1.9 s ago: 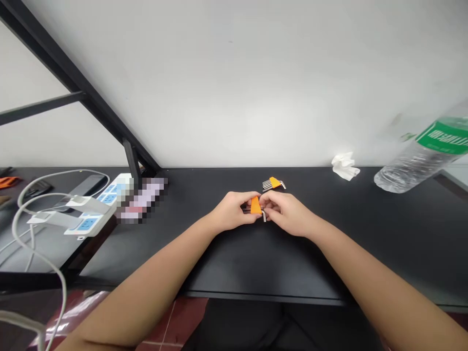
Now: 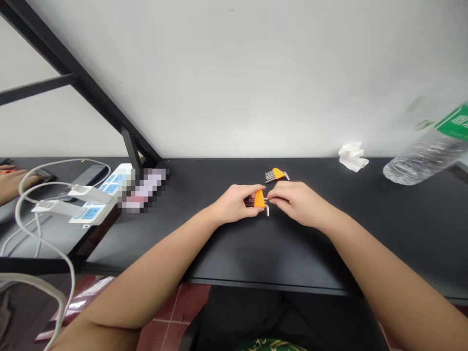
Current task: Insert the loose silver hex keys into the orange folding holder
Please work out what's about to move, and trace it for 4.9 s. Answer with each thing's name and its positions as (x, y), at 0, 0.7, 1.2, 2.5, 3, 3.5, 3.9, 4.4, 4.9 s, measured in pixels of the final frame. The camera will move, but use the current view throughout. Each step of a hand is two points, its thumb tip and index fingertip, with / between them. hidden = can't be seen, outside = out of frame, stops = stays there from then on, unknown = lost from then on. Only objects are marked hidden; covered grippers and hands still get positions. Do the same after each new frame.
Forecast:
silver hex key: hidden hidden (280, 192) (266, 195) hidden hidden hidden hidden hidden
silver hex key: hidden hidden hidden hidden (283, 192) (281, 191) (267, 194) (266, 193) hidden
left hand: (260, 209)/(267, 193) (260, 206)/(266, 185) (260, 205)/(260, 185) (262, 208)/(263, 192) (261, 206)/(261, 188) (263, 207)/(261, 189) (262, 208)/(262, 190) (263, 208)/(263, 191) (269, 213)/(269, 194)
right hand: (273, 199)/(270, 205) (259, 207)/(262, 209) (284, 193)/(287, 196) (274, 195)/(270, 202) (293, 191)/(290, 196) (291, 194)/(291, 198) (280, 196)/(279, 203) (279, 194)/(273, 201) (266, 198)/(272, 197)

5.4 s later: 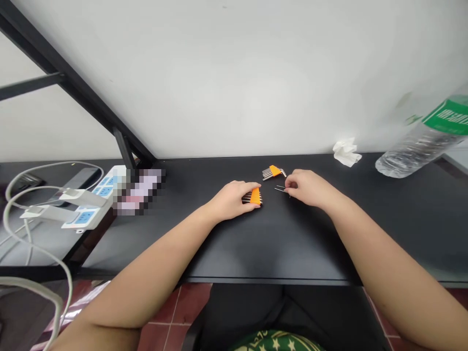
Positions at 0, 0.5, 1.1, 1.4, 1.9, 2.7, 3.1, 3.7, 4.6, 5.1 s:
orange hex key holder: (255, 196) (256, 196) (255, 195) (256, 195) (261, 200) (256, 196) (256, 196) (257, 197) (251, 193) (238, 180)
orange hex key holder: (274, 171) (274, 171) (274, 171) (274, 171) (274, 171) (274, 171) (274, 171) (274, 171) (274, 170) (269, 180)
small silver hex key: (281, 190) (274, 190) (264, 189) (264, 188) hidden hidden hidden hidden hidden hidden
small silver hex key: (281, 186) hidden hidden hidden hidden (274, 191) (271, 190) (266, 189) hidden hidden
bunch of silver hex keys: hidden hidden hidden hidden hidden hidden hidden hidden (267, 175) (261, 184)
left hand: (257, 206)/(260, 187) (259, 207)/(260, 188) (260, 206)/(259, 187) (261, 207)/(259, 188) (264, 210)/(265, 191) (260, 206)/(259, 188) (260, 206)/(260, 189) (260, 206)/(260, 188) (256, 203)/(256, 186) (247, 187)/(244, 173)
right hand: (288, 189)/(289, 193) (282, 197)/(281, 201) (274, 189)/(270, 195) (275, 188)/(271, 195) (268, 195)/(267, 192) (285, 198)/(285, 199) (279, 194)/(278, 198) (278, 192)/(277, 197) (281, 174)/(284, 174) (276, 185)/(276, 183)

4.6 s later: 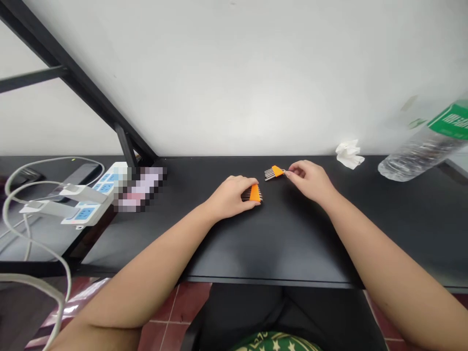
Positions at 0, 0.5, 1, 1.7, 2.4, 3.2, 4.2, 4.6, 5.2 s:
orange hex key holder: (254, 193) (242, 179) (234, 175) stops
orange hex key holder: (277, 171) (271, 180) (257, 186) (260, 191) (257, 188) (250, 187) stops
bunch of silver hex keys: (270, 175) (267, 185) (266, 189) (270, 194) (271, 190) (284, 190) (289, 189) (283, 188) (272, 209)
left hand: (258, 203)/(258, 186) (249, 187)/(246, 173) (259, 194)/(256, 191) (268, 201)/(264, 191) (263, 198)/(256, 193) (254, 196)/(248, 191) stops
right hand: (284, 174)/(287, 175) (278, 185)/(278, 183) (262, 196)/(265, 188) (268, 188)/(270, 193) (274, 180)/(278, 190) (283, 174)/(290, 184) (300, 189)/(301, 192) (294, 185)/(286, 182) (283, 195)/(279, 198)

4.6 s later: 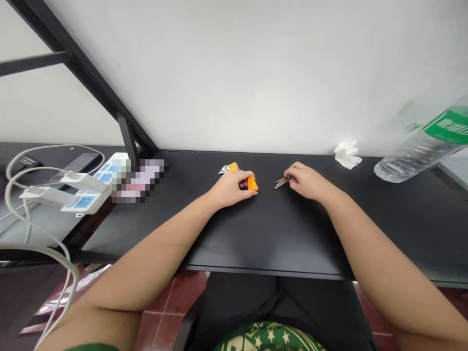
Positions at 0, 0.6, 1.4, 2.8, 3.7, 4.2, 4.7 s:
orange hex key holder: (252, 183) (251, 182) (250, 182) (263, 192) (248, 180) stops
bunch of silver hex keys: (282, 182) (270, 201) stops
left hand: (255, 193)/(252, 187) (254, 191)/(251, 185) (255, 191)/(251, 185) (268, 203)/(270, 187) (252, 190)/(247, 183) stops
right hand: (292, 182)/(285, 180) (281, 191)/(277, 194) (294, 190)/(294, 191) (263, 185)/(267, 197) (280, 190)/(290, 199) (284, 191)/(277, 191) (281, 200)/(275, 201)

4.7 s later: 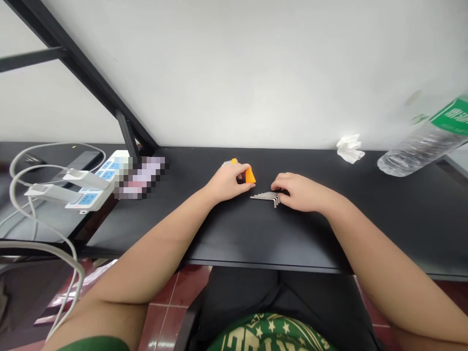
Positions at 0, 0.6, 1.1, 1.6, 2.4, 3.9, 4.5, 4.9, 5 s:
orange hex key holder: (249, 175) (250, 178) (251, 180) (256, 182) (249, 178) (253, 180) (252, 180) (257, 182) (257, 183)
large silver hex key: hidden (260, 201) (266, 181) (263, 189) (255, 187) (259, 189) (259, 189) (264, 192) (264, 193)
silver hex key: hidden hidden hidden hidden (264, 197) (266, 183) (266, 181) (265, 185) hidden
left hand: (254, 186)/(250, 179) (253, 188)/(250, 181) (255, 190)/(250, 183) (257, 190)/(254, 184) (250, 188)/(255, 175) (256, 190)/(258, 178) (256, 190)/(257, 178) (259, 192)/(259, 186) (260, 193)/(257, 188)
right hand: (281, 195)/(275, 196) (276, 202)/(276, 206) (281, 179)/(275, 186) (265, 189)/(269, 188) (278, 197)/(278, 202) (279, 183)/(274, 189) (280, 182)/(274, 187) (267, 187)/(265, 187) (265, 189)/(264, 186)

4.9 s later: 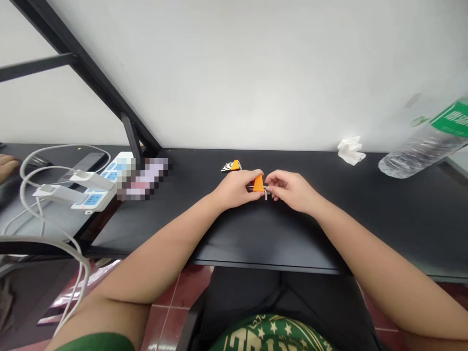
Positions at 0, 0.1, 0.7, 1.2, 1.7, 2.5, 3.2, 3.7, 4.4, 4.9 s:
silver hex key: hidden hidden (270, 194) (268, 181) (267, 179) (265, 185) hidden hidden hidden hidden
silver hex key: hidden hidden hidden hidden hidden hidden hidden (271, 192) (266, 180) hidden
left hand: (261, 193)/(260, 187) (261, 194)/(259, 189) (259, 190)/(259, 179) (258, 190)/(259, 177) (259, 191)/(260, 178) (260, 195)/(263, 183) (258, 191)/(261, 177) (252, 188)/(259, 172) (254, 191)/(261, 177) (262, 197)/(267, 187)
right hand: (269, 188)/(267, 188) (267, 190)/(266, 188) (278, 194)/(280, 199) (280, 185)/(278, 189) (280, 180)/(275, 185) (279, 185)/(269, 192) (271, 189)/(272, 193) (284, 195)/(283, 199) (277, 181)/(272, 185) (269, 188)/(265, 194)

